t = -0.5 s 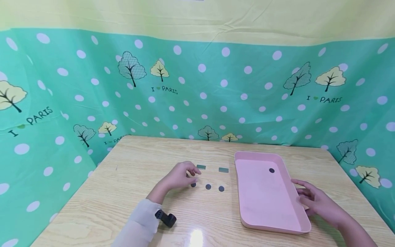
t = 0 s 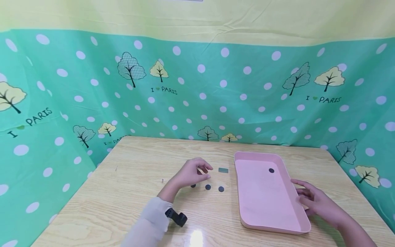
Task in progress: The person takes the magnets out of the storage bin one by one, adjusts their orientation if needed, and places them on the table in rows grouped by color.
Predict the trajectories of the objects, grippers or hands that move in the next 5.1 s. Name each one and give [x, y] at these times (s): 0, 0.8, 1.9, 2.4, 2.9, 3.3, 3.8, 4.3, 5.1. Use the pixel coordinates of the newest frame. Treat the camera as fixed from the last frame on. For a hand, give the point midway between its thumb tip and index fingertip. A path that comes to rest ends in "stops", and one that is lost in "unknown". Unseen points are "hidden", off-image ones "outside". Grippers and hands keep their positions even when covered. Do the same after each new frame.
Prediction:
left hand: [209, 175] [229, 171] [254, 171] [264, 171] [269, 171] [269, 171] [268, 173] [271, 174] [271, 180]

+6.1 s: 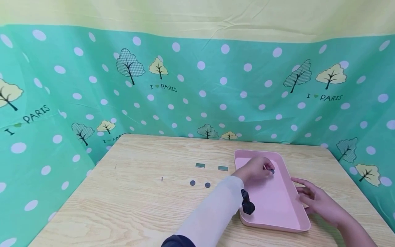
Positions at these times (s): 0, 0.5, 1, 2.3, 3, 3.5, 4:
round dark magnet: [272, 171] [270, 170] [268, 170] [251, 169] [236, 167] [223, 168] [203, 166]
left hand: [271, 174] [271, 173] [269, 172] [252, 170] [237, 169] [223, 169] [203, 168]

